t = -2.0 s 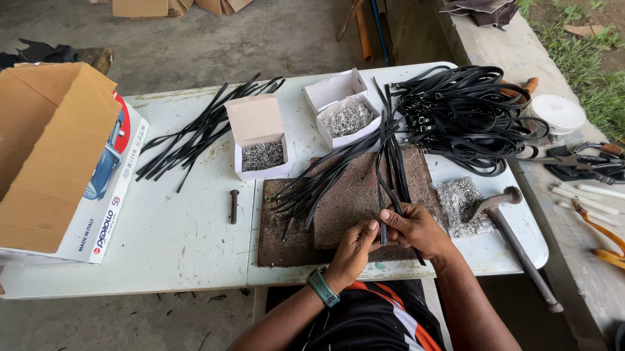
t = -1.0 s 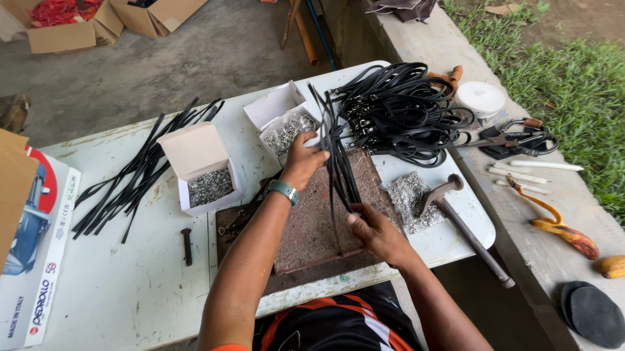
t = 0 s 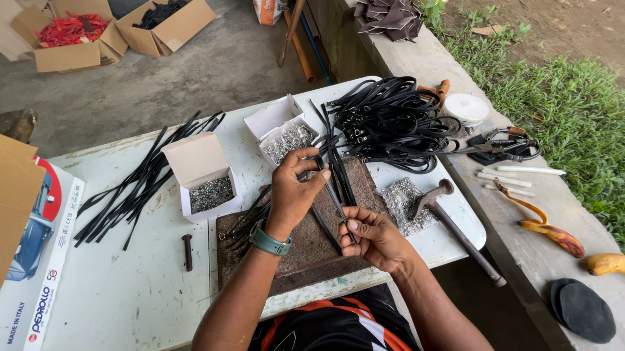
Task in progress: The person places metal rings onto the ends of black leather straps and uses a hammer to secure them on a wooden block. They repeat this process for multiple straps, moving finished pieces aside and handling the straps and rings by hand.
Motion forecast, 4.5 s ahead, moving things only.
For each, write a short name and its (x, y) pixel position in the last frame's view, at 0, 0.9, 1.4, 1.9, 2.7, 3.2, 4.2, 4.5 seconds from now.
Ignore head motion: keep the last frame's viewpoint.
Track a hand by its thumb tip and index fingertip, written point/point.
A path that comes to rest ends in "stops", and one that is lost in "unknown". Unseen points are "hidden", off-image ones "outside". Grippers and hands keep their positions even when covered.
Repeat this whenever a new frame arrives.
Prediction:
black leather strap: (330, 192) (342, 201) (316, 174) stops
small metal punch: hidden hidden hidden hidden hidden hidden (238, 283) (318, 234)
left hand: (327, 172)/(318, 151) (341, 120)/(344, 105) (316, 112)/(321, 98) (310, 101)/(311, 85) (185, 254)/(175, 255) (214, 253)/(198, 260) (253, 296)/(252, 296) (313, 243)/(310, 249)
right hand: (352, 220)/(342, 211) (360, 269)/(355, 266) (343, 172)/(336, 161) (337, 203)/(336, 200) (344, 232)/(338, 225) (396, 208)/(393, 199) (337, 236)/(338, 230) (435, 213)/(442, 198)

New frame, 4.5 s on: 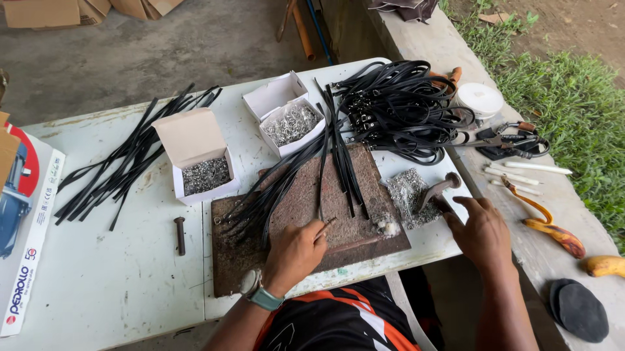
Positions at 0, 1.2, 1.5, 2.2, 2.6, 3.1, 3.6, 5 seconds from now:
small metal punch: (325, 226) hidden hidden hidden (340, 233) (331, 237) (321, 200) (309, 211)
left hand: (320, 236)/(316, 241) (335, 233)/(335, 233) (331, 236)/(329, 234) (335, 247)/(334, 250) (327, 234)/(329, 236) (326, 241)/(324, 243) (324, 208)/(319, 216) (319, 219)/(317, 216)
right hand: (448, 213)/(456, 198) (348, 274)/(340, 245) (350, 276)/(346, 244) (359, 254)/(341, 235) (363, 258)/(358, 229) (353, 278)/(340, 241) (346, 281)/(336, 241) (349, 272)/(330, 239)

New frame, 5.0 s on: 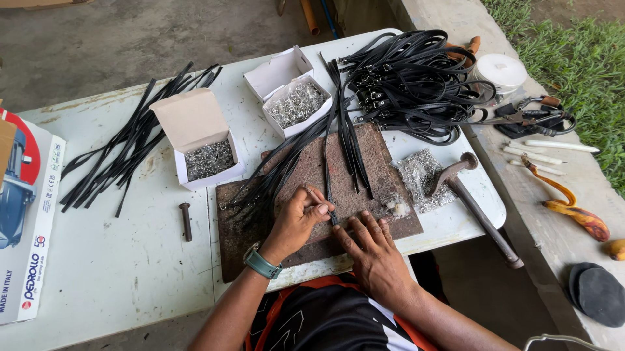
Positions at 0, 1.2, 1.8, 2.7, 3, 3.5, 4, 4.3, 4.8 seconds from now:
black leather strap: (325, 151) (325, 151) (325, 151) (325, 151) (325, 151) (324, 152) (307, 152) (308, 151) (316, 148)
small metal punch: (314, 197) (322, 205) (326, 206) (327, 206) (326, 208) (325, 197) (292, 178) (320, 195) (321, 198)
left hand: (325, 204)/(322, 202) (335, 212)/(326, 208) (337, 213)/(329, 209) (336, 217)/(329, 215) (335, 218)/(328, 215) (332, 204)/(326, 205) (303, 180)/(309, 181) (325, 204)/(320, 208) (323, 206)/(316, 216)
right hand: (357, 257)/(337, 224) (358, 258)/(338, 226) (357, 260)/(337, 228) (467, 212)/(475, 199) (416, 247)/(404, 228) (344, 257)/(333, 225) (333, 219)/(327, 212) (337, 236)/(331, 213) (336, 248)/(332, 219)

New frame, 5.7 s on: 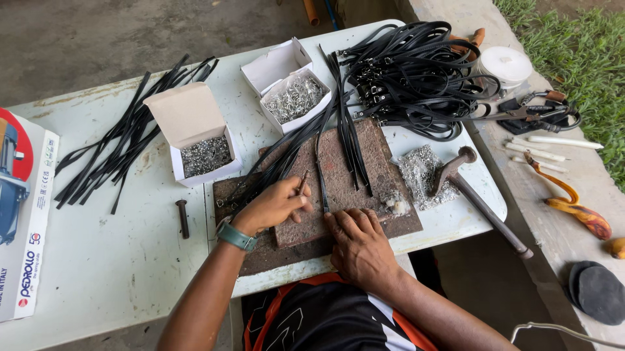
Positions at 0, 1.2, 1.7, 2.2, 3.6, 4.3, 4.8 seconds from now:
metal hammer: (476, 196) (476, 196) (475, 194) (489, 172) (504, 198) (495, 206) (495, 206)
black leather strap: (317, 144) (317, 144) (317, 144) (317, 144) (314, 126) hidden hidden
small metal punch: (303, 184) (315, 191) (323, 190) (326, 195) (264, 160) (254, 187) (215, 198)
left hand: (307, 197)/(306, 199) (324, 198)/(319, 190) (328, 199)/(326, 193) (331, 204)/(328, 200) (268, 166)/(268, 163) (267, 188)/(261, 191) (229, 197)/(232, 198)
right hand: (335, 251)/(330, 213) (340, 247)/(331, 214) (470, 203)/(479, 189) (482, 169)/(505, 167) (483, 200)/(493, 183) (424, 175)/(427, 153) (356, 182)/(358, 178)

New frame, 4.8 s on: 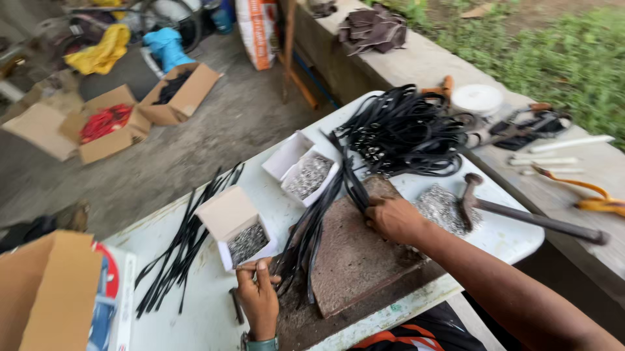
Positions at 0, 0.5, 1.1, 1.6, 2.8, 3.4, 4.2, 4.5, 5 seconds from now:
black leather strap: (352, 180) (338, 195) stops
small metal punch: (249, 268) (330, 284) (355, 259) (353, 255) (337, 237) (358, 249) (345, 242) stops
left hand: (261, 264)/(263, 264) (342, 279)/(335, 272) (352, 253)/(352, 251) (353, 259)/(355, 250) (347, 243)/(341, 235) (359, 257)/(353, 257) (361, 254)/(352, 250) (358, 255)/(355, 255) (360, 251)/(357, 256)
right hand: (370, 220)/(371, 216) (369, 271)/(364, 257) (378, 269)/(372, 255) (381, 269)/(375, 256) (372, 291)/(359, 257) (374, 292)/(361, 255) (376, 297)/(362, 260) stops

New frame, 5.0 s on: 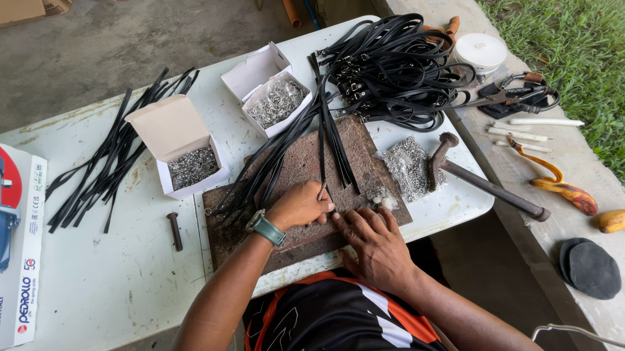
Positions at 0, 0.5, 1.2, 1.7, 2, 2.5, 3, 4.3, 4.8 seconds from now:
metal hammer: (477, 181) (477, 181) (477, 181) (478, 177) (484, 164) (388, 169) (406, 167) (479, 191) (479, 191)
small metal punch: (322, 194) (313, 190) (319, 188) (328, 190) (333, 210) (330, 201) (327, 200) (253, 196) (242, 215)
left hand: (332, 205)/(328, 209) (319, 192)/(316, 187) (328, 195)/(322, 189) (338, 193)/(334, 192) (339, 215)/(335, 212) (337, 208)/(333, 204) (330, 205)/(327, 205) (264, 201)/(257, 200) (258, 210)/(254, 209)
right hand: (342, 253)/(337, 213) (348, 248)/(337, 213) (349, 245)/(334, 214) (455, 187)/(465, 158) (470, 167)/(483, 154) (397, 171)/(392, 160) (406, 171)/(404, 160) (344, 192)/(345, 185) (351, 183)/(341, 179)

